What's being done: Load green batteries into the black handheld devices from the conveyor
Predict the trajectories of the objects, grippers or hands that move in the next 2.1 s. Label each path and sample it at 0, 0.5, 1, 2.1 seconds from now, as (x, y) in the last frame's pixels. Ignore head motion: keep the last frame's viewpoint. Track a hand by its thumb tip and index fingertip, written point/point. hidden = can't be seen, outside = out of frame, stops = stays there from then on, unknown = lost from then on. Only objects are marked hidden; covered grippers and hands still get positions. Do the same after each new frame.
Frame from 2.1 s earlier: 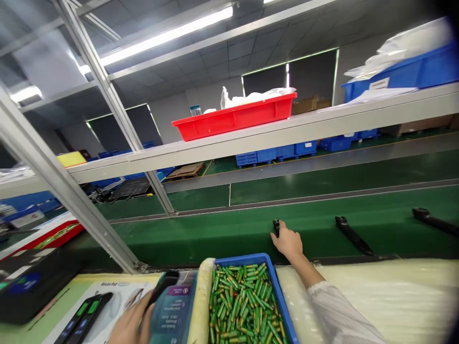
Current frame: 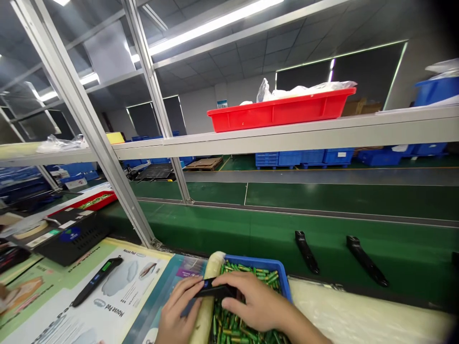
black handheld device: (214, 290) (234, 260) (258, 233) (303, 250)
black handheld device: (97, 282) (106, 274) hidden (211, 257)
left hand: (198, 298)/(204, 284) (106, 277)/(98, 277) unknown
right hand: (228, 299)/(215, 278) (241, 265)/(233, 254) (262, 243)/(262, 241) (235, 275)/(227, 262)

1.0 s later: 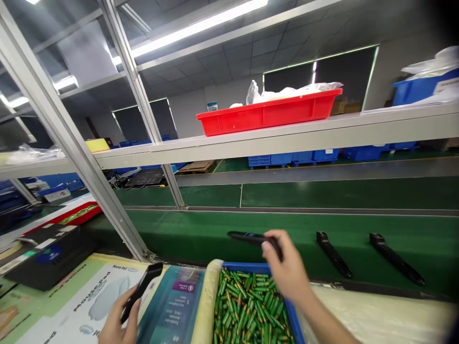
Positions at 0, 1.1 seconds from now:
black handheld device: (255, 241) (301, 255)
right hand: (259, 250)/(259, 247) (234, 287)/(225, 274)

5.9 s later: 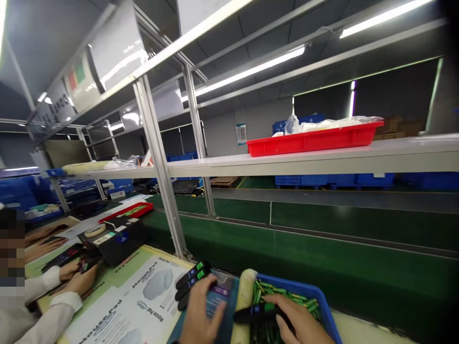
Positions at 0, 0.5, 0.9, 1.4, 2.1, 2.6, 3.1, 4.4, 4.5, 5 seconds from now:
black handheld device: (257, 312) (287, 259) (342, 282) (397, 297) (397, 297) (397, 297) (397, 297) (397, 297) (397, 297) hidden
black handheld device: (191, 296) (200, 286) (210, 280) (258, 295) (336, 271) (337, 275) (396, 272) stops
black handheld device: (191, 284) (191, 284) (191, 284) (191, 284) (200, 283) (220, 274) (267, 304) (440, 273) stops
black handheld device: (189, 274) (189, 274) (189, 274) (189, 274) (189, 274) (189, 274) (189, 274) (250, 295) (255, 305) (286, 271)
left hand: (219, 302)/(213, 279) (200, 293)/(196, 284) (204, 296)/(203, 282) (241, 317)/(250, 301) (200, 289)/(197, 281) (211, 290)/(213, 279) (223, 315)/(226, 295) (235, 310)/(240, 298) (235, 312)/(237, 296) (203, 285)/(201, 283)
right hand: (271, 316)/(261, 301) (298, 271)/(295, 259) (339, 271)/(341, 271) (268, 331)/(253, 301) (325, 258)/(333, 261) (333, 277)/(339, 267) (271, 320)/(257, 295) (273, 316)/(261, 281) (263, 333)/(249, 304) (287, 274)/(288, 270)

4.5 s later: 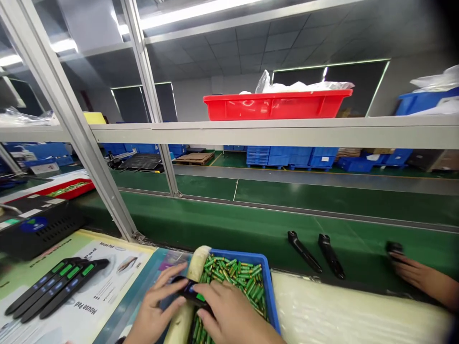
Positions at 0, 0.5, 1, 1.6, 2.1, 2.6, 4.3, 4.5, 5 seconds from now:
black handheld device: (194, 291) (229, 254) (284, 251) (317, 256) stops
black handheld device: (74, 287) (74, 287) (110, 285) (160, 284) (214, 264) (287, 238) (348, 264) stops
black handheld device: (56, 290) (56, 290) (56, 290) (56, 290) (56, 290) (94, 278) (284, 242) (302, 258) (302, 258)
black handheld device: (45, 288) (45, 288) (45, 288) (45, 288) (45, 288) (45, 288) (86, 279) (99, 279) (190, 286)
left hand: (180, 292)/(184, 276) (147, 271)/(147, 267) unknown
right hand: (203, 311)/(193, 285) (236, 250)/(239, 245) (278, 241)/(284, 236) (241, 256)/(238, 237) (226, 263)/(221, 253) (277, 233)/(284, 234) (281, 235)/(289, 231) (256, 238)/(258, 232) (212, 296)/(206, 271)

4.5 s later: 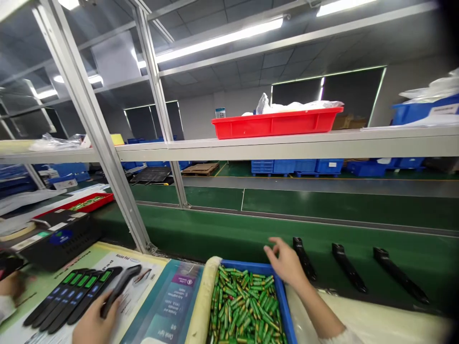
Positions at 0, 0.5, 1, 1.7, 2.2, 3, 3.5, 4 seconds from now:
black handheld device: (120, 290) (210, 289) (237, 248) (288, 243) (335, 267) stops
black handheld device: (92, 295) (92, 295) (128, 274) (138, 274) (177, 300) (249, 250) (302, 240) hidden
black handheld device: (77, 300) (77, 300) hidden hidden hidden (130, 284) (154, 278) (235, 286)
left hand: (118, 298)/(116, 298) (170, 292)/(168, 272) (130, 282)/(123, 277) (139, 281)/(136, 274) (187, 308)/(199, 296) (131, 286)/(124, 279) (158, 284)/(158, 271) (213, 297)/(221, 282)
right hand: (266, 248)/(268, 242) (226, 307)/(219, 281) (248, 262)/(248, 247) (286, 241)/(293, 241) (216, 326)/(208, 290) (254, 250)/(256, 244) (296, 246)/(304, 254) (232, 296)/(224, 269)

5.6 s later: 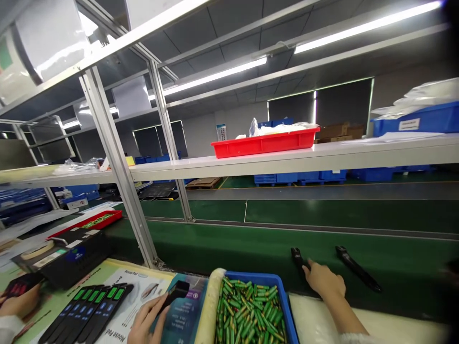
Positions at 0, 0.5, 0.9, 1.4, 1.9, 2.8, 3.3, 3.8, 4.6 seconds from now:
black handheld device: (299, 262) (310, 271) (310, 271) (310, 271) (310, 271) (310, 271) (310, 271) hidden hidden
black handheld device: hidden (206, 308) (231, 269) (299, 255) (331, 286) stops
black handheld device: (108, 312) (108, 312) (123, 301) (120, 304) (213, 335) (294, 256) (313, 278) stops
black handheld device: (97, 312) (97, 312) (97, 312) (97, 312) (97, 312) (121, 305) (200, 319) (219, 304) (310, 258)
black handheld device: (84, 314) (84, 314) (84, 314) (84, 314) (84, 314) (84, 314) (84, 314) (84, 314) (142, 314)
right hand: (307, 265)/(308, 261) (224, 320)/(213, 301) (241, 276)/(237, 268) (297, 255)/(300, 257) outside/(212, 316) (291, 248)/(296, 251) (269, 274)/(267, 256) (241, 310)/(233, 295) (302, 251)/(309, 256)

